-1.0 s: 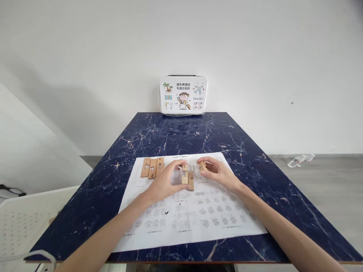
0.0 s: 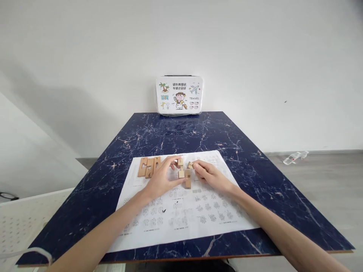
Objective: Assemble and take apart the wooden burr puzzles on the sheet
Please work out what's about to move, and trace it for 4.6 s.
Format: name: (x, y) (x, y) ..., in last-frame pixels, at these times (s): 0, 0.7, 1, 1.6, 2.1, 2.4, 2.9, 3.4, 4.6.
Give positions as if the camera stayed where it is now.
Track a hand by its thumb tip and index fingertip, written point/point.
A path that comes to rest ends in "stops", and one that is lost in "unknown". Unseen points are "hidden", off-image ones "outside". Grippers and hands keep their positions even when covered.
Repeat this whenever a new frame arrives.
light wooden notched puzzle piece: (191, 165) (188, 169) (188, 169) (189, 166) (189, 167) (187, 169) (186, 174) (185, 171) (183, 176)
right hand: (194, 164)/(193, 174) (191, 167)/(196, 178) (191, 167)/(196, 179) (192, 166)/(192, 174) (194, 164)/(193, 175) (190, 172)/(185, 171) (188, 177)/(188, 174) (189, 174)/(186, 172) (187, 178)/(190, 177)

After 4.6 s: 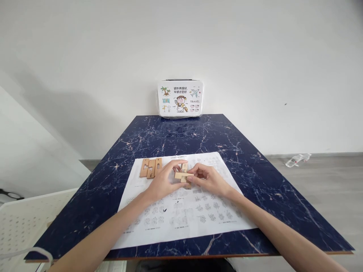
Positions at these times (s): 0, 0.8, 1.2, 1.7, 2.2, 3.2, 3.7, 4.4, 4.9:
light wooden notched puzzle piece: (184, 168) (184, 167) (181, 168) (180, 169) (179, 169) (185, 177) (185, 185) (186, 186) (189, 173)
light wooden notched puzzle piece: (183, 176) (184, 174) (192, 160) hidden hidden hidden hidden hidden hidden
wooden puzzle bar with round notch: (188, 186) (188, 186) (188, 186) (188, 179) (190, 175) (191, 166) (187, 171) (179, 162) (182, 162)
left hand: (189, 184)/(187, 163) (189, 182)/(184, 163) (186, 177)/(179, 157) (184, 177)/(181, 162) (183, 178)/(180, 161) (190, 186)/(185, 162) (192, 185)/(190, 171) (176, 162)/(181, 171) (179, 164)/(183, 164)
right hand: (187, 178)/(190, 177) (189, 176)/(191, 175) (197, 162)/(197, 163) (191, 179)/(187, 168) (189, 185)/(188, 168) (197, 162)/(191, 163) (192, 169)/(193, 173) (183, 196)/(181, 176) (190, 179)/(189, 160)

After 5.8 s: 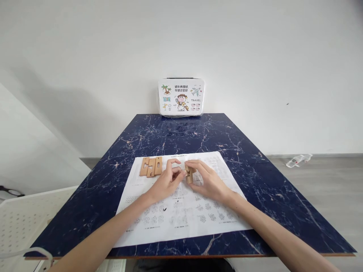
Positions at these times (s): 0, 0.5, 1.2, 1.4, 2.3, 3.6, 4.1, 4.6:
light wooden notched puzzle piece: (189, 175) (189, 177) (189, 177) (189, 178) (191, 168) (189, 173) (189, 172) (190, 175)
left hand: (186, 172)/(182, 166) (185, 172)/(182, 169) (186, 173)/(182, 171) (185, 173)/(182, 170) (184, 170)/(183, 165) (187, 169)/(192, 173) stops
right hand: (190, 179)/(185, 165) (190, 180)/(182, 167) (188, 182)/(183, 163) (188, 182)/(183, 163) (190, 176)/(194, 154) (188, 180)/(188, 163) stops

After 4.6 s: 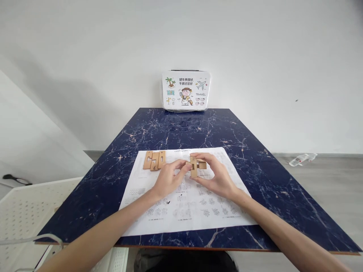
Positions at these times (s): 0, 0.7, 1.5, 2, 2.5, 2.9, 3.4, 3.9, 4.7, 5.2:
light wooden notched puzzle piece: (193, 169) (194, 173) (195, 174) (185, 166) (188, 158) (190, 158) (189, 165) (188, 166) (187, 167) (188, 168)
light wooden notched puzzle piece: hidden hidden (195, 160) (195, 166) (199, 158) (199, 158) (195, 163) (198, 164) (191, 165) (187, 163)
left hand: (192, 165)/(194, 166) (192, 167)/(194, 172) (189, 169)/(187, 167) (184, 154)/(187, 177) (190, 162)/(195, 163) (193, 168)/(196, 163) (196, 179)/(191, 152) (197, 183)/(193, 157) (197, 177)/(191, 157) (196, 179)/(191, 157)
right hand: (192, 177)/(194, 158) (191, 182)/(194, 162) (198, 158)/(203, 147) (193, 179)/(198, 149) (194, 169)/(202, 148) (195, 169)/(200, 148) (191, 173)/(194, 154) (189, 174)/(197, 157) (195, 168)/(194, 164) (196, 167)/(194, 163)

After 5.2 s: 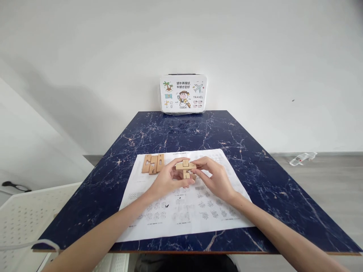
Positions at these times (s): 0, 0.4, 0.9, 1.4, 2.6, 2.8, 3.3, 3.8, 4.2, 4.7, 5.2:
light wooden notched puzzle piece: (186, 172) (186, 172) (185, 172) (186, 173) (184, 168) (186, 171) (187, 173) (191, 182) (189, 178) (187, 173) (185, 171)
light wooden notched puzzle piece: (185, 166) (186, 166) (185, 165) (186, 165) (179, 161) (180, 163) (184, 164) (189, 172) (187, 168) (185, 165) (183, 162)
wooden puzzle bar with round notch: hidden hidden hidden hidden (189, 164) (190, 165) (193, 169) (197, 181) (195, 175) (194, 171) (195, 171)
left hand: (194, 182)/(189, 160) (194, 184)/(190, 160) (193, 184)/(190, 160) (192, 185)/(190, 159) (191, 177)/(186, 154) (192, 180)/(187, 155) (193, 181)/(188, 158) (196, 190)/(195, 164) (194, 186)/(192, 160) (193, 180)/(188, 157) (191, 179)/(186, 154)
right hand: (194, 170)/(192, 166) (194, 171)/(193, 168) (194, 171)/(192, 169) (192, 169)/(192, 165) (195, 166)/(192, 168) (194, 167)/(189, 169) (197, 163)/(191, 177) (194, 168)/(192, 183) (195, 172)/(200, 183) (195, 168)/(183, 172) (194, 175)/(184, 164)

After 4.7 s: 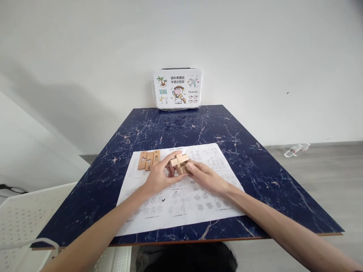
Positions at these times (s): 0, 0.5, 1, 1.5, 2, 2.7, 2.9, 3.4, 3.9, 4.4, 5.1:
light wooden notched puzzle piece: (181, 168) (179, 167) (182, 170) (181, 172) (180, 174) (182, 176) (182, 174) (210, 144) (208, 146) (205, 146) (205, 146)
light wooden notched puzzle piece: (179, 160) (177, 158) (179, 162) (182, 165) (177, 165) (179, 171) (179, 169) (209, 143) (208, 145) (205, 146) (205, 146)
wooden puzzle bar with round notch: (187, 166) (188, 166) (188, 167) (184, 172) (182, 166) (183, 171) (182, 169) (210, 143) (209, 145) (205, 146) (205, 146)
set of flat brown slotted wooden pieces: (149, 160) (149, 160) (149, 160) (149, 160) (149, 160) (149, 160) (149, 160) (150, 163) (150, 164) (156, 168) (170, 184)
left hand: (187, 175)/(182, 153) (185, 174)/(180, 150) (187, 179)/(183, 155) (188, 181)/(186, 158) (187, 183)/(185, 157) (188, 184)/(186, 159) (190, 185)/(186, 157) (159, 173)/(153, 147) (161, 173)/(157, 150) (165, 177)/(163, 154) (169, 197)/(163, 173)
right hand: (188, 163)/(176, 168) (187, 169)/(177, 160) (188, 169)/(181, 161) (181, 173)/(179, 166) (189, 165)/(187, 166) (187, 164)/(195, 179) (185, 163)/(192, 177) (214, 142)/(218, 150) (215, 148)/(221, 150) (203, 187)/(202, 182) (193, 199)/(191, 182)

